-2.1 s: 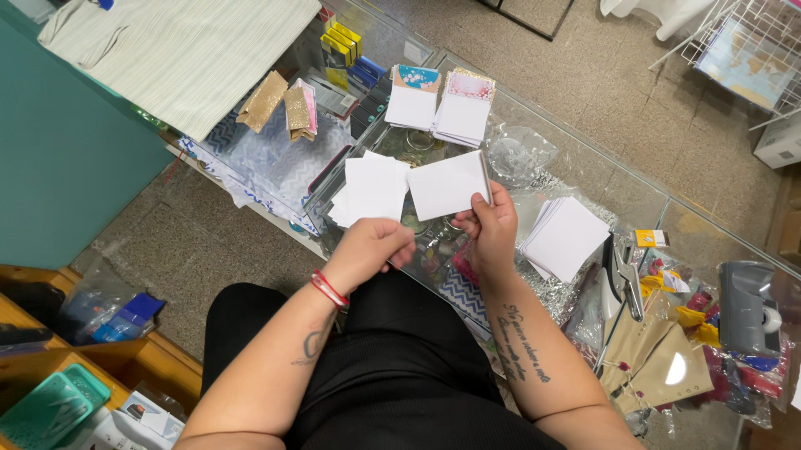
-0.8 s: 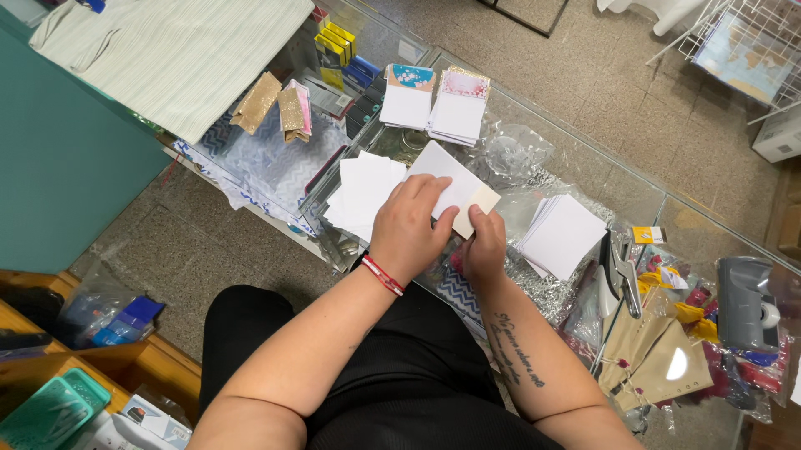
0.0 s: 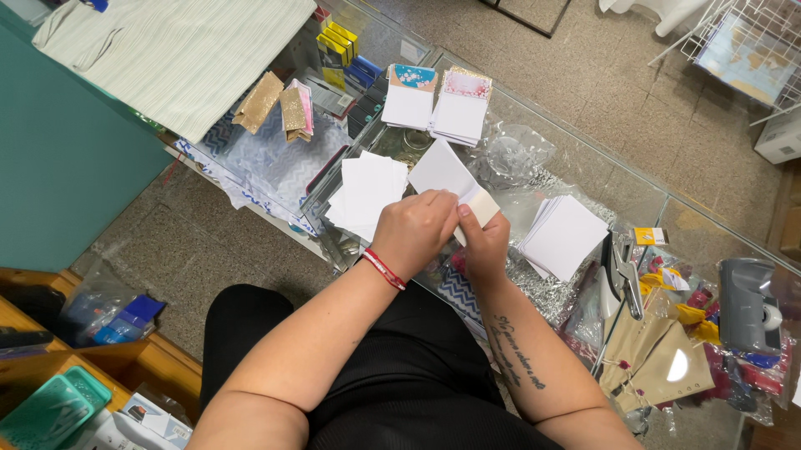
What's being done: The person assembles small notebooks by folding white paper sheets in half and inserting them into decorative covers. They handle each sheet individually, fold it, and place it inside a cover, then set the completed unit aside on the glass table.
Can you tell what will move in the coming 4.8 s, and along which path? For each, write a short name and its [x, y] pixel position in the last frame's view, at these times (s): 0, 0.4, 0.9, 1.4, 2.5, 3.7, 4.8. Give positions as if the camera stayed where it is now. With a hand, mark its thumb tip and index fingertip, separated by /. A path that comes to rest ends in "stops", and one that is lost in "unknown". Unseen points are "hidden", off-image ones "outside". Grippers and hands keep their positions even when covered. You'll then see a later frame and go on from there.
left hand: [456, 204]/[449, 210] [461, 212]/[456, 211] [453, 202]/[449, 207] [460, 211]/[462, 192] [446, 201]/[445, 203] [446, 203]/[453, 198] [438, 205]/[452, 197]

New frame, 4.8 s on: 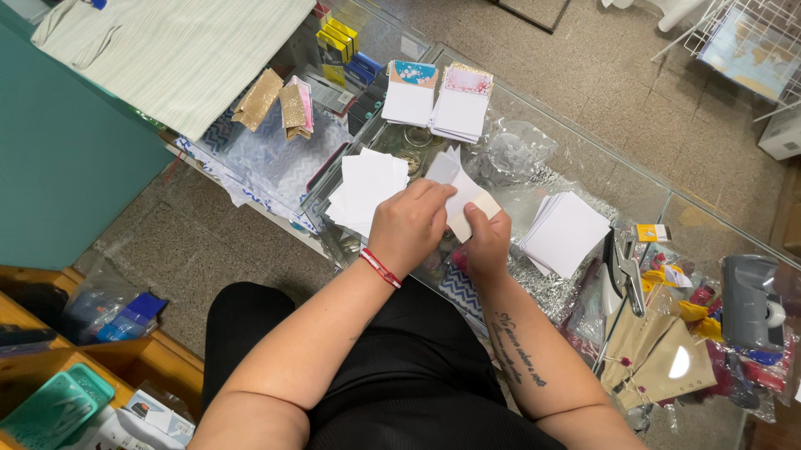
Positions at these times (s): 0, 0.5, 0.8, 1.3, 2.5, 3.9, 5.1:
white paper sheets: [449, 175] [445, 169] [440, 171] [452, 173] [367, 183] stops
gold and cream notebook cover: [477, 211] [477, 210] [469, 209] [472, 204] [468, 202] [463, 203] [451, 201]
left hand: [438, 202]/[453, 193] [462, 210]/[462, 187] [444, 201]/[452, 191] [432, 185]/[436, 182] [451, 210]/[450, 194] [454, 207]/[452, 192] [455, 200]/[452, 190]
right hand: [463, 199]/[456, 209] [468, 202]/[457, 211] [461, 208]/[449, 221] [471, 198]/[456, 191] [466, 195]/[467, 197] [460, 203]/[451, 200] [453, 200]/[441, 197]

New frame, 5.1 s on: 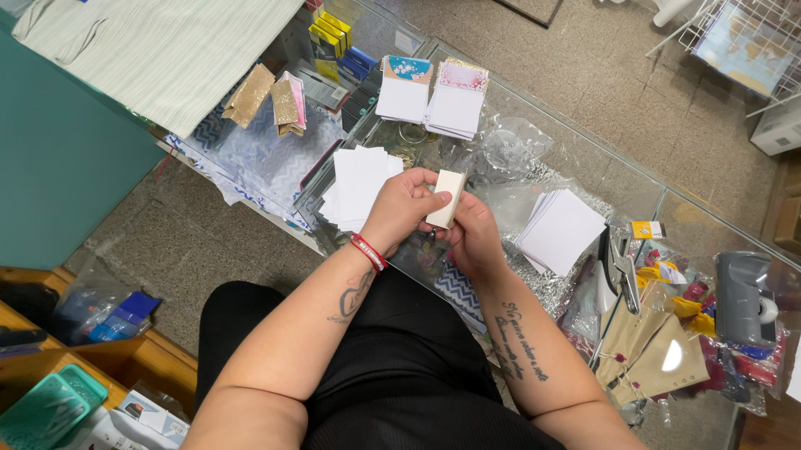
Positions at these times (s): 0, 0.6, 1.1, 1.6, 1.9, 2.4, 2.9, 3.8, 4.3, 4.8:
gold and cream notebook cover: [447, 199] [450, 202] [451, 204] [453, 204] [411, 178] [304, 119] [291, 92] [308, 106] [291, 111] [291, 111]
left hand: [451, 198]/[448, 188] [452, 199]/[449, 189] [453, 201]/[454, 192] [453, 201]/[455, 190] [407, 168]/[416, 166] [297, 112]/[297, 106] [314, 106]/[271, 81] [315, 116]/[292, 100] [385, 119]/[384, 102] [395, 125]/[398, 105]
right hand: [448, 198]/[437, 194] [452, 198]/[441, 198] [447, 199]/[439, 198] [447, 199]/[436, 198] [461, 195]/[459, 195] [453, 199]/[456, 196] [454, 199]/[455, 196] [450, 202]/[450, 199] stops

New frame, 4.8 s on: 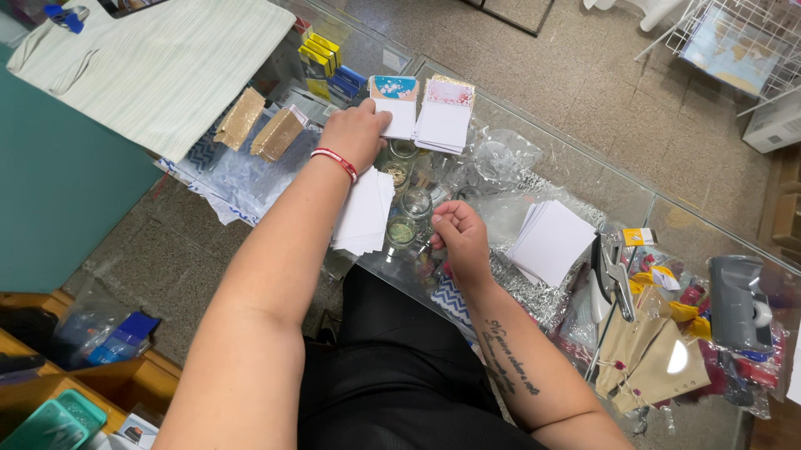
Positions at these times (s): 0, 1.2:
left hand: [382, 142]/[385, 123] [354, 88]/[355, 91]

